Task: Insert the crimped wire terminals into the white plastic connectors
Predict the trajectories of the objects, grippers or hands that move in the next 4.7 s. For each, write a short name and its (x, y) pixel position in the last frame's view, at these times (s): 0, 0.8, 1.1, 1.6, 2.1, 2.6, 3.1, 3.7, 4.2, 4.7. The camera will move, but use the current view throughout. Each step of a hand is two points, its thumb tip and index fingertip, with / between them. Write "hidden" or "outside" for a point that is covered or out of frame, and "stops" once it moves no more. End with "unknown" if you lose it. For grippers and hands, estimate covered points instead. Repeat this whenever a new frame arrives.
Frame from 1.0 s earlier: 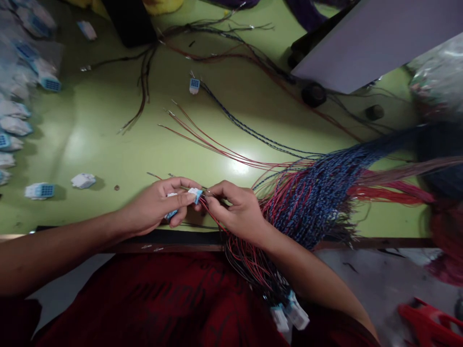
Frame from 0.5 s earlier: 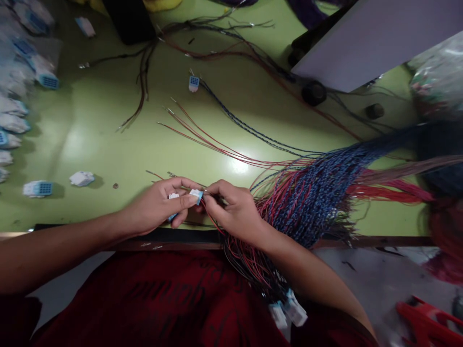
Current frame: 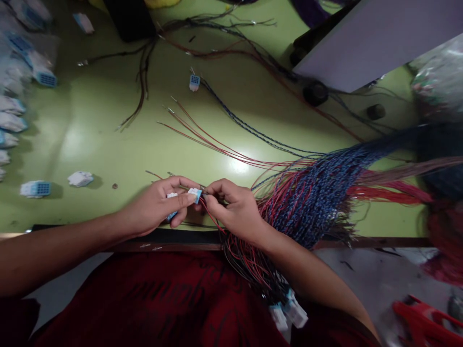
white and blue connector: (195, 195) (196, 193) (195, 192) (196, 192) (195, 195) (195, 195) (195, 198) (334, 307) hidden hidden
white and blue connector: (172, 196) (173, 195) hidden hidden hidden hidden (173, 198) (167, 199) (128, 227) (121, 240)
white and blue connector: (171, 216) (173, 215) (171, 211) (172, 210) (171, 215) (171, 212) (172, 217) (159, 209) (116, 263) (107, 278)
blue-black twisted wire: (215, 196) (218, 193) (217, 196) (209, 194) (205, 195) (208, 195) (208, 199) hidden hidden hidden
left hand: (198, 194)/(200, 190) (198, 193)/(197, 189) (198, 190)/(198, 189) (198, 189)/(200, 193) (199, 191)/(191, 199) (198, 189)/(196, 197) (199, 194)/(197, 197) (190, 178)/(195, 178) (139, 231)/(137, 218) (132, 246)/(124, 230)
right hand: (206, 195)/(204, 200) (204, 193)/(203, 196) (211, 191)/(209, 197) (211, 195)/(211, 203) (208, 197)/(204, 202) (206, 193)/(203, 199) (206, 196)/(203, 204) (295, 259)/(290, 258) (210, 250)/(208, 257) (212, 267)/(211, 278)

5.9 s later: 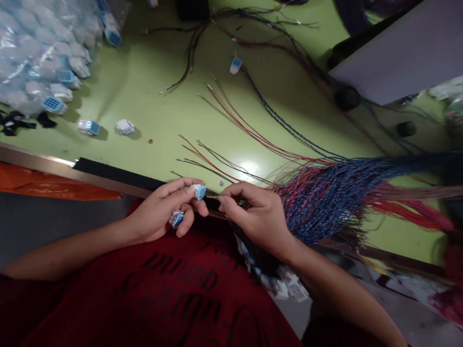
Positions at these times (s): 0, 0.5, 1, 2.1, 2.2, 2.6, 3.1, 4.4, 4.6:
white and blue connector: (198, 191) (204, 194) (205, 195) (202, 193) (202, 193) (201, 195) (200, 194) (195, 201) (194, 192)
left hand: (199, 185)/(203, 187) (205, 192)/(208, 190) (206, 192)/(209, 193) (208, 190)/(202, 196) (208, 189)/(201, 197) (207, 191)/(202, 203) (206, 189)/(200, 198) (196, 199)/(201, 197) (193, 191)/(200, 186)
right hand: (222, 196)/(221, 202) (224, 197)/(221, 203) (223, 198)/(219, 204) (219, 201)/(214, 204) (218, 200)/(213, 204) (215, 202)/(209, 210) (213, 200)/(208, 203) (208, 206)/(208, 208) (217, 192)/(217, 198)

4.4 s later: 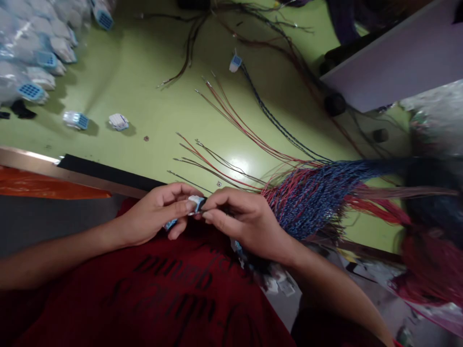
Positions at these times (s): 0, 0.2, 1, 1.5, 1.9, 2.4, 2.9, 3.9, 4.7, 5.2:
white and blue connector: (196, 203) (195, 194) (198, 192) (197, 194) (198, 196) (199, 197) (196, 192) (198, 187) (196, 187) (199, 191)
white and blue connector: (170, 224) (171, 215) (177, 213) (179, 216) (180, 218) (181, 218) (178, 213) (178, 208) (177, 207) (179, 212)
black crimped wire: hidden (215, 196) (211, 199) (211, 197) (207, 199) (208, 200) (213, 208) (214, 204) hidden hidden
black crimped wire: (184, 180) (184, 180) (184, 180) (184, 180) (184, 180) (184, 180) (211, 191) (217, 185) (208, 190) (208, 194)
left hand: (198, 201)/(201, 199) (194, 193)/(201, 187) (196, 193)/(204, 186) (196, 196)/(203, 189) (199, 197)/(204, 191) (200, 197)/(204, 191) (195, 192)/(201, 187) (199, 186)/(205, 181) (198, 184)/(203, 181) (202, 188)/(202, 188)
right hand: (210, 209)/(210, 212) (217, 194)/(218, 200) (214, 198)/(212, 208) (211, 195)/(211, 206) (207, 196)/(209, 206) (207, 199)/(210, 205) (220, 183)/(218, 190) (217, 185)/(218, 190) (212, 191)/(206, 198) (210, 194)/(204, 200)

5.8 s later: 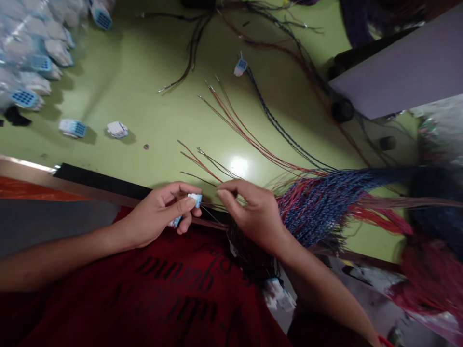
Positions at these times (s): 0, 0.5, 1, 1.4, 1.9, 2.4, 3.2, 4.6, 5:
white and blue connector: (195, 200) (200, 197) (195, 187) (195, 187) (195, 190) (196, 193) (198, 193) (207, 182) (206, 183)
white and blue connector: (175, 222) (178, 218) (175, 207) (175, 208) (178, 212) (178, 215) (181, 214) (187, 201) (185, 200)
red crimped wire: (208, 171) (228, 169) (216, 187) (208, 193) (205, 197) (205, 198) hidden (222, 202) hidden
black crimped wire: (224, 170) (224, 170) (224, 170) (224, 170) (224, 170) (224, 170) (224, 170) (229, 186) (222, 188)
left hand: (197, 199)/(200, 196) (200, 197)/(206, 192) (196, 183)/(202, 180) (196, 185)/(202, 181) (199, 191)/(202, 186) (200, 194)/(201, 189) (203, 193)/(203, 189) (209, 180)/(214, 177) (207, 180)/(212, 177)
right hand: (217, 190)/(212, 195) (236, 185)/(233, 186) (220, 187)/(216, 190) (214, 191)/(210, 202) (209, 195)/(208, 208) (205, 195)/(206, 202) (208, 194)/(208, 202) (228, 184)/(228, 189) (223, 188)/(219, 194)

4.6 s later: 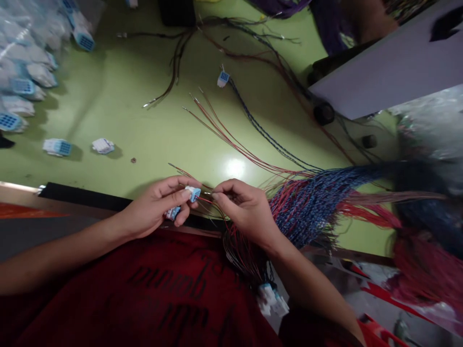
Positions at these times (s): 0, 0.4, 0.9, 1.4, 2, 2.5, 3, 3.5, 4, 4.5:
black crimped wire: (215, 195) (209, 198) (207, 199) (204, 199) (204, 200) (203, 198) hidden hidden hidden hidden
long red crimped wire: (226, 142) (226, 142) (226, 142) (226, 142) (226, 142) (226, 142) (224, 138) (228, 140) (250, 136) (216, 190)
left hand: (194, 191)/(200, 188) (192, 192)/(198, 187) (193, 196)/(200, 191) (197, 200)/(201, 194) (196, 200)/(200, 193) (197, 199)/(200, 193) (195, 192)/(198, 187) stops
right hand: (214, 193)/(213, 198) (209, 197)/(205, 203) (209, 200)/(206, 211) (204, 198)/(202, 206) (203, 199)/(201, 206) (202, 199)/(201, 203) (239, 154)/(234, 157) (245, 149)/(240, 152) (257, 149)/(251, 149) (213, 189)/(211, 194)

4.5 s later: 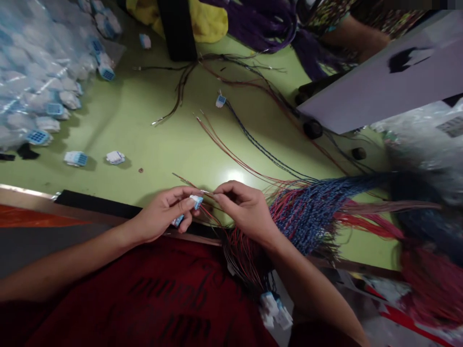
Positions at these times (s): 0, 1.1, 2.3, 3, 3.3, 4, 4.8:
white and blue connector: (196, 201) (192, 200) (193, 203) (195, 205) (194, 200) (197, 204) (198, 211)
long red crimped wire: (215, 196) (205, 201) (204, 207) (205, 207) (212, 214) (212, 219) (214, 229)
blue-black twisted wire: (255, 144) (255, 144) (255, 144) (255, 144) (255, 144) (262, 164) (223, 207)
left hand: (196, 200)/(201, 196) (195, 199)/(198, 196) (198, 202)/(199, 199) (201, 205)/(199, 203) (198, 200)/(200, 196) (198, 204)/(203, 202) (201, 205)/(203, 207)
right hand: (212, 196)/(210, 200) (211, 201)/(206, 210) (209, 204)/(204, 211) (203, 204)/(203, 210) (239, 161)/(237, 166) (261, 173)/(262, 173) (218, 205)/(216, 207)

